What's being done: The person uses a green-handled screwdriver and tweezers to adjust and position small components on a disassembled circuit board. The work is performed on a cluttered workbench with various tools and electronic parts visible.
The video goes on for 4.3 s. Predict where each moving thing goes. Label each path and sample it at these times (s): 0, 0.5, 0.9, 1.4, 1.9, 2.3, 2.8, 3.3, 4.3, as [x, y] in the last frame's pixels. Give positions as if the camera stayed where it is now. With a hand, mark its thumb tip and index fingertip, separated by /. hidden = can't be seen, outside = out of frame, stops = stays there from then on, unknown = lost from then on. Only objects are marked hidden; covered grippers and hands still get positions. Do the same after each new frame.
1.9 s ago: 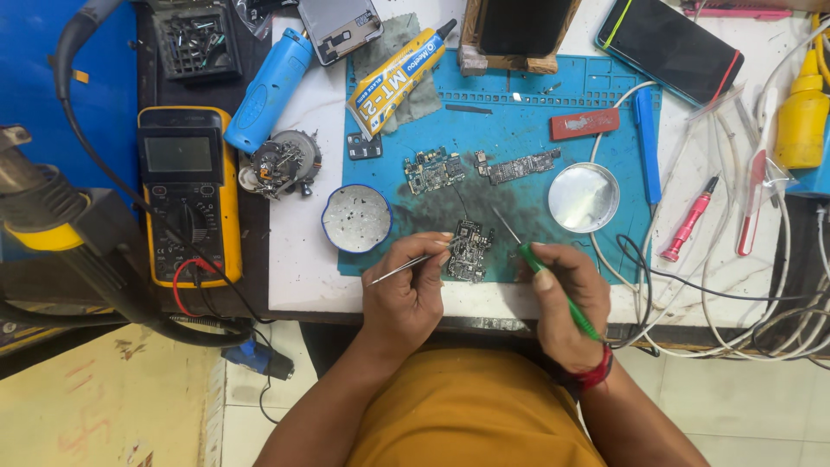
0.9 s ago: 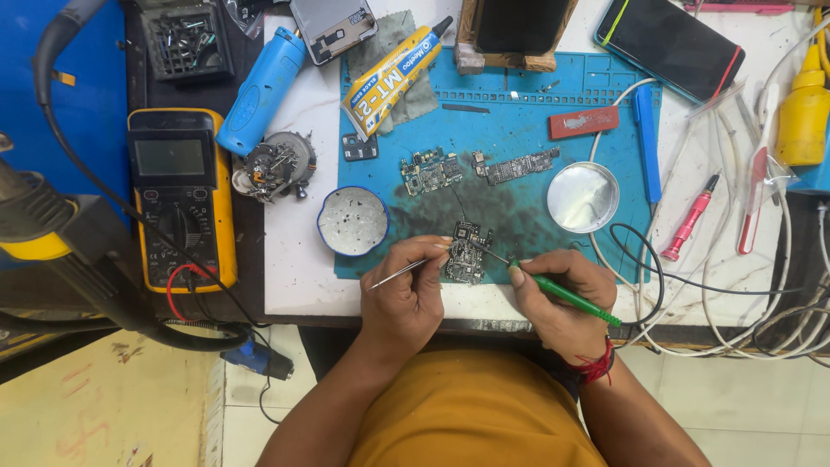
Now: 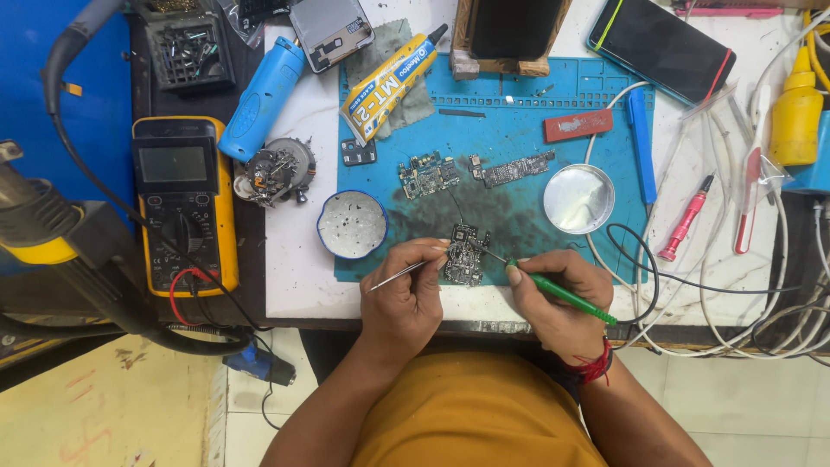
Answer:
green-handled pointed tool with black cord: [546, 285] [546, 288] [547, 287] [550, 288] [558, 289] [507, 262] [510, 262] [561, 279] [553, 300]
right hand: [514, 273]/[525, 266] [513, 273]/[524, 268] [517, 275]/[526, 269] [520, 273]/[530, 270] [527, 272]/[537, 269] [500, 280]/[491, 246] [473, 269]/[489, 236] [542, 272]/[548, 253] [529, 285]/[540, 283]

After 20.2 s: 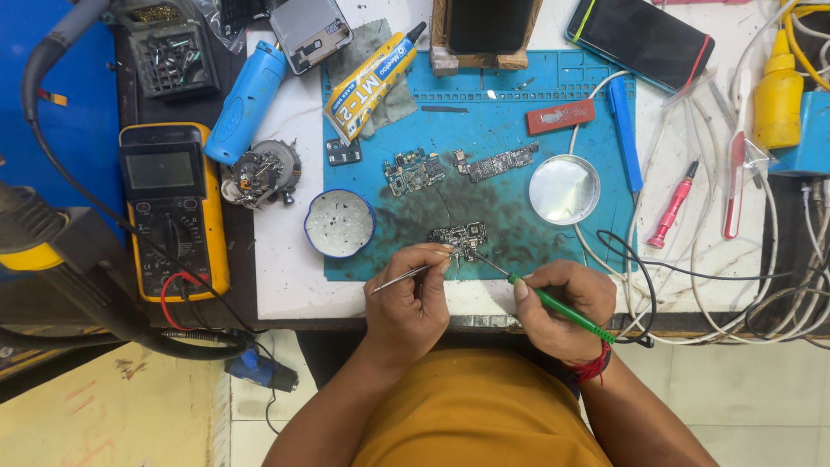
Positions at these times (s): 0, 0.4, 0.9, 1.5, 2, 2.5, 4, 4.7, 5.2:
green-handled pointed tool with black cord: [545, 298] [550, 300] [548, 299] [549, 300] [552, 300] [552, 296] [547, 274] [549, 298] [545, 298]
right hand: [521, 281]/[531, 282] [527, 282]/[537, 283] [525, 281]/[534, 284] [528, 284]/[537, 286] [529, 281]/[538, 284] [530, 279]/[540, 280] [534, 275]/[539, 247] [526, 286]/[539, 280] [524, 285]/[535, 282]

